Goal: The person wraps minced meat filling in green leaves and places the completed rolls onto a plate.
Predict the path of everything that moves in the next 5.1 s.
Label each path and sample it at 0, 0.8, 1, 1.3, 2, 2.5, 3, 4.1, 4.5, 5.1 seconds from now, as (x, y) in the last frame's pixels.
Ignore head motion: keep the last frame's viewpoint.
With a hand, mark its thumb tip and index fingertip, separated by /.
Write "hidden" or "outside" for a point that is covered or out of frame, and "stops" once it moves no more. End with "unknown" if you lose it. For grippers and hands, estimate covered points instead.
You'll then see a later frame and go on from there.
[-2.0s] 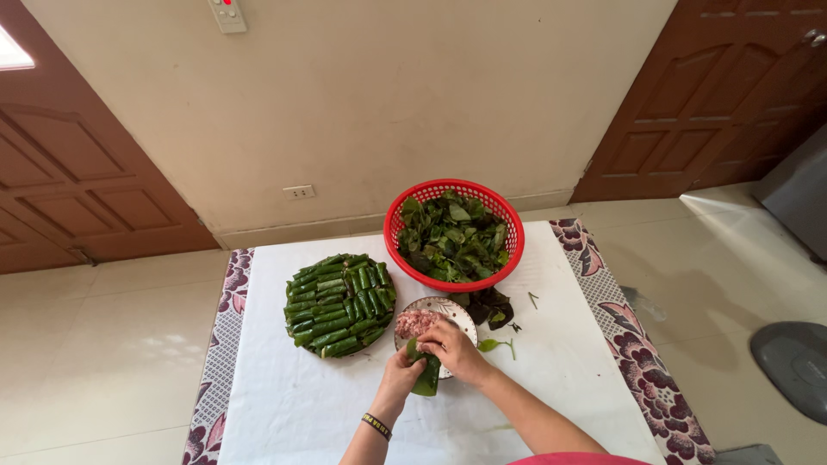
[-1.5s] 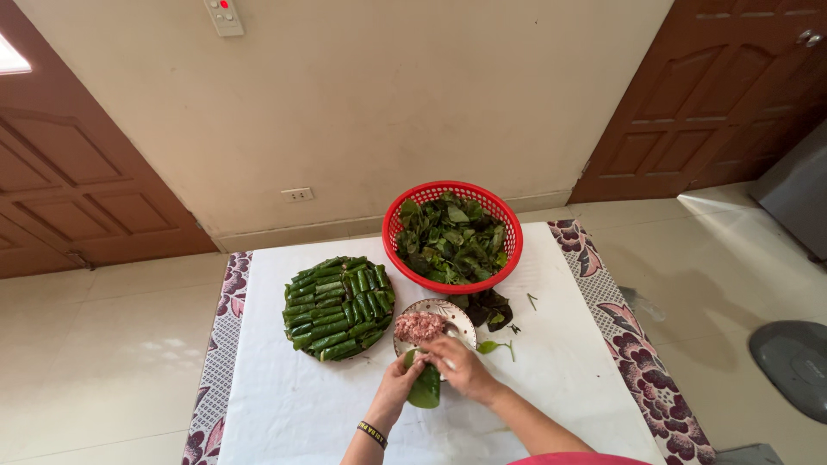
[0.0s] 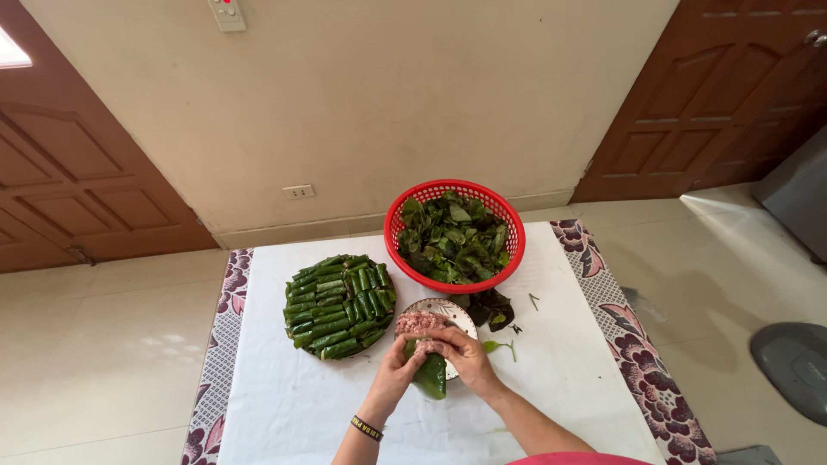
green leaf wrap: (429, 371) (431, 348) (436, 347) (436, 341) (434, 339) (424, 346) (399, 347) (319, 266) (323, 263) (330, 260)
left hand: (423, 351)/(426, 340) (417, 350)/(429, 343) (437, 352)/(437, 344) (438, 352)/(438, 344) (431, 348)/(430, 344) (424, 346)/(423, 342) (406, 353)/(397, 350) (333, 268)/(332, 262) (339, 264)/(338, 252) (391, 279)/(393, 270)
right hand: (434, 347)/(425, 334) (445, 352)/(436, 342) (446, 353)/(444, 350) (448, 350)/(445, 351) (441, 346)/(439, 348) (439, 341)/(435, 341) (410, 350)/(409, 343) (442, 339)/(436, 332) (456, 258)/(453, 254) (463, 227)/(457, 219)

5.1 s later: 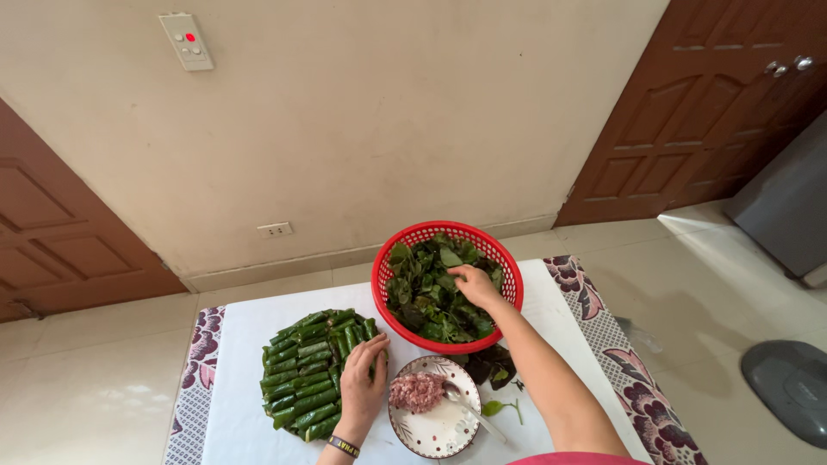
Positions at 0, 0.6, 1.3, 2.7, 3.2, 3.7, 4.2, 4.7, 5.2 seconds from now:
large glossy green leaf wrap: (450, 258) (447, 262) (469, 311) (463, 397) (467, 427) (459, 424) (454, 437) (441, 444) (462, 456)
left hand: (381, 355)/(384, 343) (403, 364)/(408, 353) (454, 312)/(445, 301) (443, 375)/(444, 367) (450, 395)/(452, 388) (457, 412)/(454, 405) (458, 442)/(455, 426) (433, 429)/(433, 421) (453, 436)/(454, 423)
right hand: (455, 280)/(448, 270) (463, 286)/(454, 271) (473, 293)/(467, 281) (481, 388)/(465, 361) (480, 392)/(464, 385) (464, 406)/(465, 410) (462, 433)/(458, 434) (497, 414)/(497, 408) (506, 409)/(505, 407)

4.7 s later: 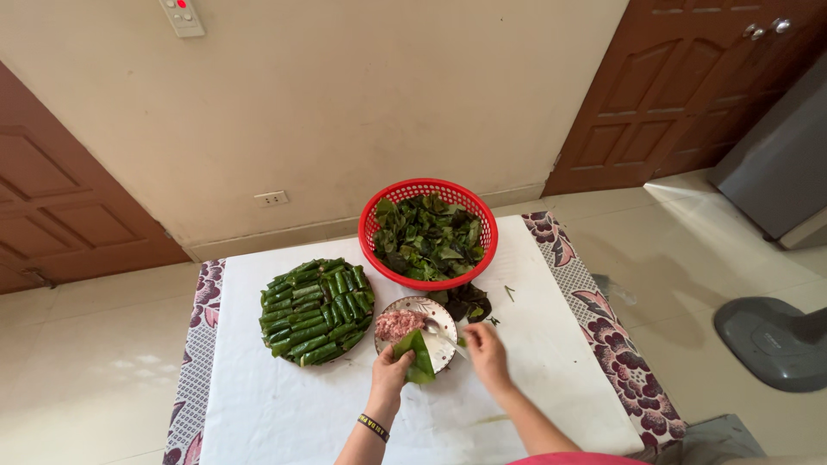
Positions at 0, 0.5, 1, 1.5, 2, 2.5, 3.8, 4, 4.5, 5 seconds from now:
large glossy green leaf wrap: (416, 355) (431, 358) (435, 349) (440, 345) (431, 345) (435, 370) (368, 349) (372, 350) (376, 351) (381, 350)
small light green leaf with stem: (463, 342) (466, 332) (448, 343) (467, 330) (446, 329) (424, 350) hidden hidden hidden hidden
metal spoon: (448, 341) (448, 341) (448, 341) (448, 341) (448, 341) hidden (431, 337) (432, 344) (436, 365) (436, 365)
left hand: (412, 351)/(412, 345) (427, 352)/(429, 343) (430, 340)/(433, 336) (434, 338)/(437, 336) (426, 340)/(428, 332) (428, 350)/(435, 348) (360, 347)/(363, 339) (365, 347)/(368, 340) (368, 344)/(371, 338) (376, 343)/(379, 338)
right hand: (467, 336)/(467, 331) (475, 332)/(474, 331) (453, 349)/(453, 346) (468, 327)/(464, 327) (459, 330)/(456, 329) (429, 353)/(431, 339) (429, 344)/(429, 330) (409, 344)/(410, 307) (413, 326)/(415, 320) (409, 320)/(407, 314)

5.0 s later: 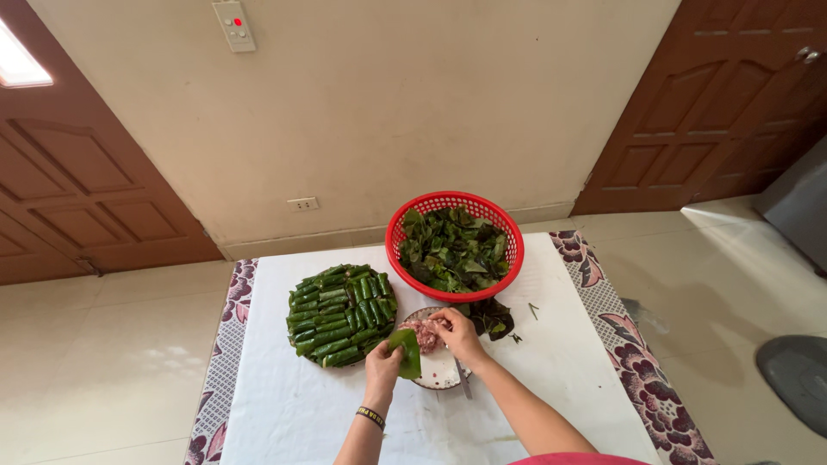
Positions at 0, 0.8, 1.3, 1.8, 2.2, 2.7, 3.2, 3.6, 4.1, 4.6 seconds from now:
large glossy green leaf wrap: (406, 353) (426, 362) (427, 357) (430, 357) (427, 358) (417, 354) (425, 355) (420, 347) (429, 334) (430, 333)
portion of minced meat: (430, 324) (416, 331) (423, 335) (426, 338) (425, 336) (415, 336) (421, 337) hidden hidden hidden
left hand: (401, 345)/(404, 341) (421, 340)/(427, 334) (419, 343)/(422, 332) (421, 345)/(426, 329) (426, 342)/(426, 327) (412, 340)/(412, 330) (421, 343)/(423, 329) (411, 341)/(416, 331) (425, 339)/(424, 335) (427, 338)/(425, 340)
right hand: (435, 326)/(433, 319) (424, 345)/(415, 329) (438, 337)/(431, 323) (442, 339)/(435, 332) (438, 345)/(436, 325) (438, 324)/(436, 314) (429, 335)/(422, 326) (438, 359)/(420, 339) (433, 339)/(429, 337) (435, 336)/(432, 338)

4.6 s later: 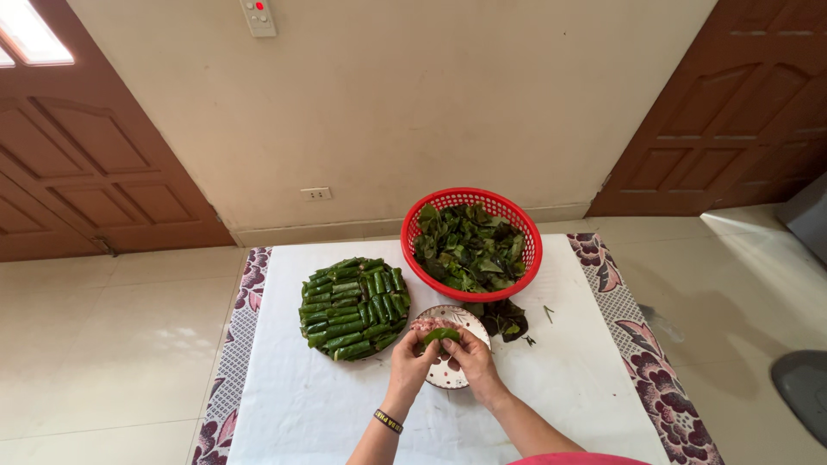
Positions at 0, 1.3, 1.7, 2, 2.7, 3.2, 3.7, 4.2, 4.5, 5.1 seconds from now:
large glossy green leaf wrap: (441, 336) (324, 271) (330, 267) (333, 268) (339, 270) stops
broad matte green leaf: hidden hidden hidden hidden (494, 259) (481, 271) (462, 273) (477, 322) (478, 348) (488, 375)
left hand: (437, 340)/(435, 342) (337, 281)/(339, 275) (336, 280)/(339, 276) (344, 286)/(341, 281) (379, 273)/(377, 268) (476, 267)/(473, 262) (442, 270)/(438, 266) (457, 320)/(454, 304) (458, 335)/(454, 330) (478, 374)/(476, 356)
right hand: (446, 339)/(443, 340) (446, 339)/(440, 328) (449, 340)/(443, 331) (447, 333)/(440, 327) (490, 261)/(492, 255) (494, 266)/(492, 259) (527, 317)/(525, 299) (478, 313)/(476, 315) (478, 335)/(478, 338) (485, 352)/(477, 355)

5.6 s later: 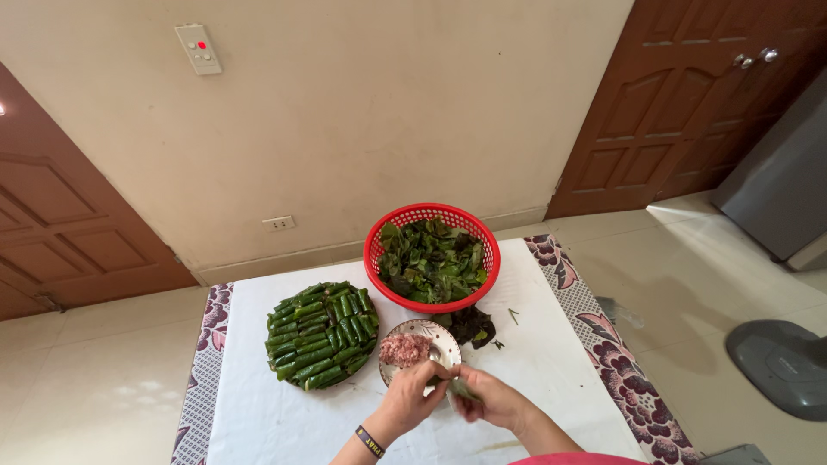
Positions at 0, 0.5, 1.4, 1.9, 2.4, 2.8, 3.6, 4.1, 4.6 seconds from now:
broad matte green leaf: (460, 387) (440, 370) (430, 361) (419, 360) (408, 333) (416, 316) (408, 334) (423, 346) (409, 345)
small yellow-green leaf: (481, 276) (481, 276) (481, 276) (476, 259) (455, 274) (436, 318) (428, 343) (437, 356) (424, 353)
left hand: (446, 383)/(441, 377) (433, 359)/(423, 339) (425, 369)/(426, 360) (420, 364)/(421, 353) (404, 344)/(419, 334) (430, 329)/(428, 328) (433, 353)/(425, 350) (442, 365)/(438, 360) (429, 360)/(429, 357)
right hand: (458, 378)/(448, 380) (435, 375)/(432, 369) (439, 349)/(439, 349) (476, 272)/(478, 271) (463, 270)/(461, 268) (443, 311)/(442, 303) (436, 356)/(440, 352) (450, 366)/(445, 368) (476, 338)/(482, 322)

